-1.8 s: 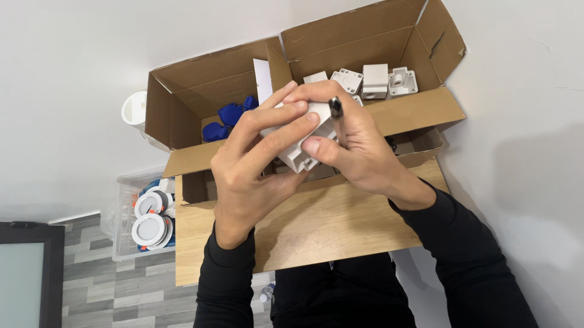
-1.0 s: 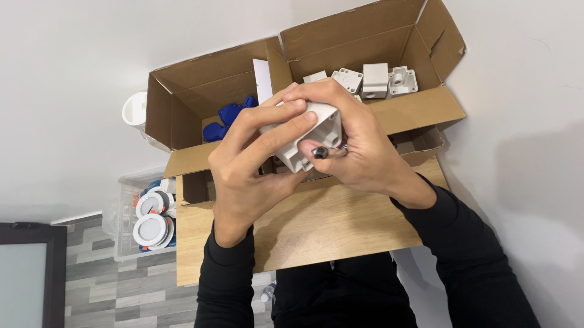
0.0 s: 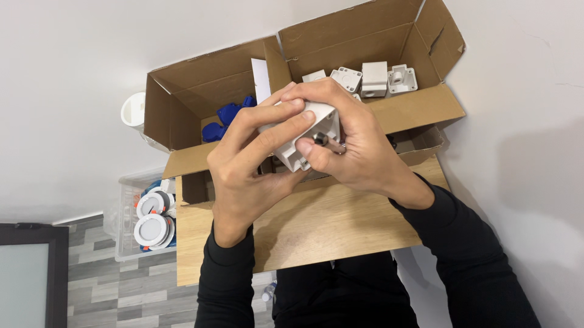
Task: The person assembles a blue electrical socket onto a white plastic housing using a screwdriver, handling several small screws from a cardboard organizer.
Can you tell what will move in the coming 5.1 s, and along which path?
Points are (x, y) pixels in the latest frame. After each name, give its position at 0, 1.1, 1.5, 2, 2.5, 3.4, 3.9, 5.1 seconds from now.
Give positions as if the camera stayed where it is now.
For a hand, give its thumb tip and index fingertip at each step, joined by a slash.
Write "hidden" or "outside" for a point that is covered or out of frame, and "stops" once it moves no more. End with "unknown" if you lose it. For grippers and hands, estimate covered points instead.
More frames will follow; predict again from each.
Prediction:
white square plastic housing: (304, 136) (303, 134) (304, 134) (301, 133) (300, 132) (286, 156) (282, 157) (306, 148)
orange-handled screwdriver: (337, 146) (334, 148) (334, 148) (333, 140) (336, 131) (389, 130) (396, 141) (353, 171)
left hand: (320, 138)/(309, 117) (315, 134)/(309, 115) (316, 135)/(309, 116) (314, 133)/(307, 114) (314, 133)/(306, 115) (304, 187)/(268, 133) (305, 183)/(271, 136) (322, 164)/(303, 124)
right hand: (297, 138)/(284, 99) (301, 140)/(284, 97) (300, 142)/(284, 98) (299, 136)/(283, 95) (300, 131)/(282, 96) (347, 111)/(318, 106) (340, 147)/(350, 127) (304, 176)/(284, 95)

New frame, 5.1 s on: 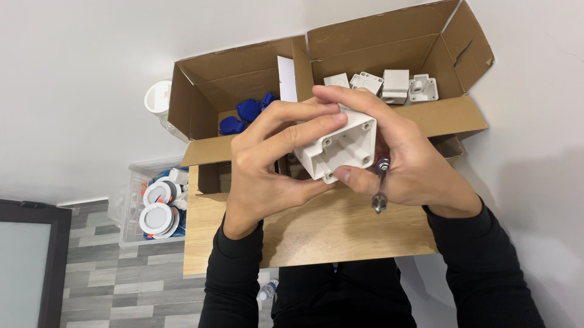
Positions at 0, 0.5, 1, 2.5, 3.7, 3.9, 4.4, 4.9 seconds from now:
white square plastic housing: (338, 144) (336, 145) (335, 146) (322, 150) (333, 148) stops
orange-handled screwdriver: (382, 169) (377, 165) (375, 163) (411, 152) (380, 166) (379, 166) (379, 162) (377, 161)
left hand: (351, 161)/(340, 120) (355, 163)/(342, 122) (352, 162)/(342, 123) (324, 177)/(314, 105) (349, 150)/(339, 133) stops
right hand: (333, 171)/(320, 91) (333, 170)/(316, 100) (332, 170)/(315, 102) (360, 147)/(338, 93) (338, 157)/(329, 108) (335, 156)/(326, 112) stops

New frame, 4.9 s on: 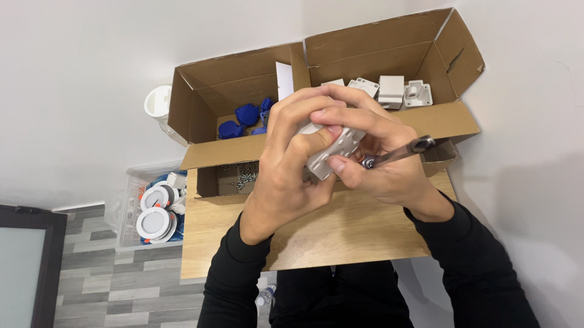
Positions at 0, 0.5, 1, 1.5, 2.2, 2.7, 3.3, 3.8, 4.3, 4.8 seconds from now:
white square plastic housing: (330, 148) (333, 148) (330, 147) (329, 148) (329, 147) (328, 146) (328, 146) (326, 144) (324, 116) (377, 69)
orange-handled screwdriver: (372, 161) (374, 161) (388, 158) (387, 152) (386, 152) (388, 151) (387, 151) (386, 149) (399, 119) (393, 77)
left hand: (344, 148)/(334, 137) (345, 147)/(336, 138) (342, 146)/(334, 136) (338, 148)/(335, 135) (337, 147)/(334, 135) (339, 147)/(335, 136) (336, 146)/(335, 133) (337, 144)/(332, 131) (346, 130)/(332, 84) (311, 99)/(290, 69)
right hand: (330, 159)/(321, 118) (331, 159)/(322, 116) (339, 151)/(322, 111) (341, 144)/(322, 110) (342, 143)/(322, 111) (343, 142)/(323, 111) (342, 142)/(321, 111) (342, 139)/(320, 109) (351, 121)/(342, 77) (369, 77)/(385, 52)

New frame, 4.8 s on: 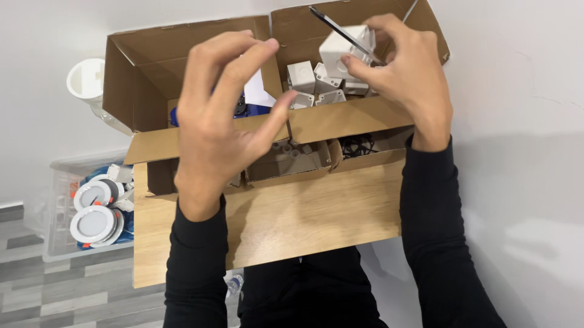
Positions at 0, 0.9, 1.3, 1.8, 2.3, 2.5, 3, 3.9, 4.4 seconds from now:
white square plastic housing: (347, 52) (360, 79) (354, 86) stops
orange-handled screwdriver: (375, 60) (365, 72) (333, 175) (339, 209) (356, 207) (356, 206) (359, 207) (353, 202) (353, 202)
white housing with blue socket: hidden hidden (107, 221) (107, 221) (120, 209) (119, 207) (63, 242) (280, 298) (272, 261)
left hand: (292, 82)/(270, 44) (169, 104)/(118, 82) (0, 190)/outside (141, 213)/(120, 216) (125, 197)/(114, 205) (127, 200)/(118, 205) (101, 237)/(69, 223) (289, 278)/(292, 251) (292, 258)/(287, 243)
right hand: (347, 59)/(363, 33) (346, 77)/(347, 73) (318, 179)/(320, 187) (319, 214)/(313, 212) (338, 203)/(330, 210) (340, 202)/(331, 208) (343, 209)/(339, 204) (296, 269)/(297, 238) (292, 262)/(294, 232)

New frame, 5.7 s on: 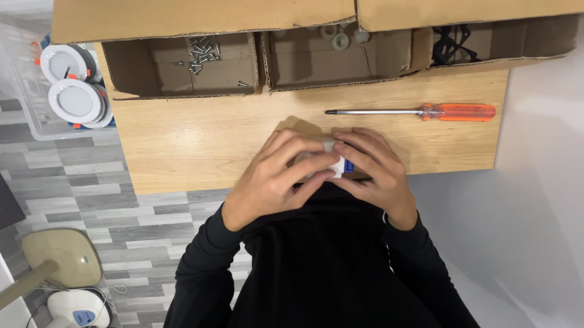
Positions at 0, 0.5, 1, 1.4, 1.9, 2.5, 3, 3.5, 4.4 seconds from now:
white housing with blue socket: (332, 159) (332, 160) (332, 164) (331, 164) (333, 166) (334, 165) (329, 164) (329, 165) (316, 173)
small white cable gland: hidden hidden hidden (320, 162) hidden hidden (306, 95) (312, 83) (325, 58)
left hand: (331, 169)/(337, 160) (324, 170)/(338, 168) (320, 171)/(340, 172) (337, 178)/(338, 157) (325, 171)/(345, 173) (328, 178)/(340, 178) (314, 113)/(310, 113) (323, 112)/(318, 106) (328, 181)/(334, 169)
right hand: (323, 172)/(333, 144) (324, 171)/(334, 142) (324, 172)/(334, 143) (323, 173)/(335, 144) (324, 174)/(335, 143) (325, 175)/(336, 144) (325, 176)/(335, 144) (323, 180)/(340, 148) (436, 140)/(448, 129)

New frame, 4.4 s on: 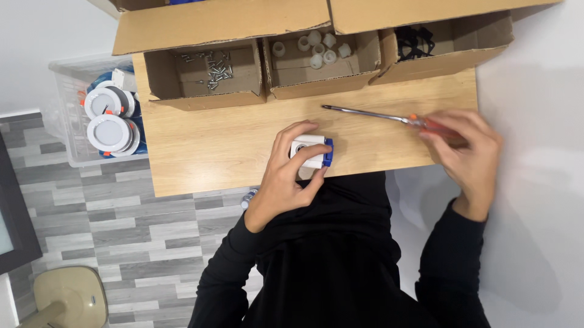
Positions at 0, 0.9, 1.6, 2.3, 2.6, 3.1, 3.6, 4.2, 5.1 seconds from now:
orange-handled screwdriver: (401, 119) (408, 172) (404, 175) stops
right hand: (421, 130)/(429, 118) (459, 176)/(458, 170) (443, 178)/(441, 172) (442, 178)/(442, 170) (450, 176)/(437, 166) (439, 184)/(445, 172) (438, 183)/(442, 173) (438, 184)/(442, 176) (447, 169)/(435, 170)

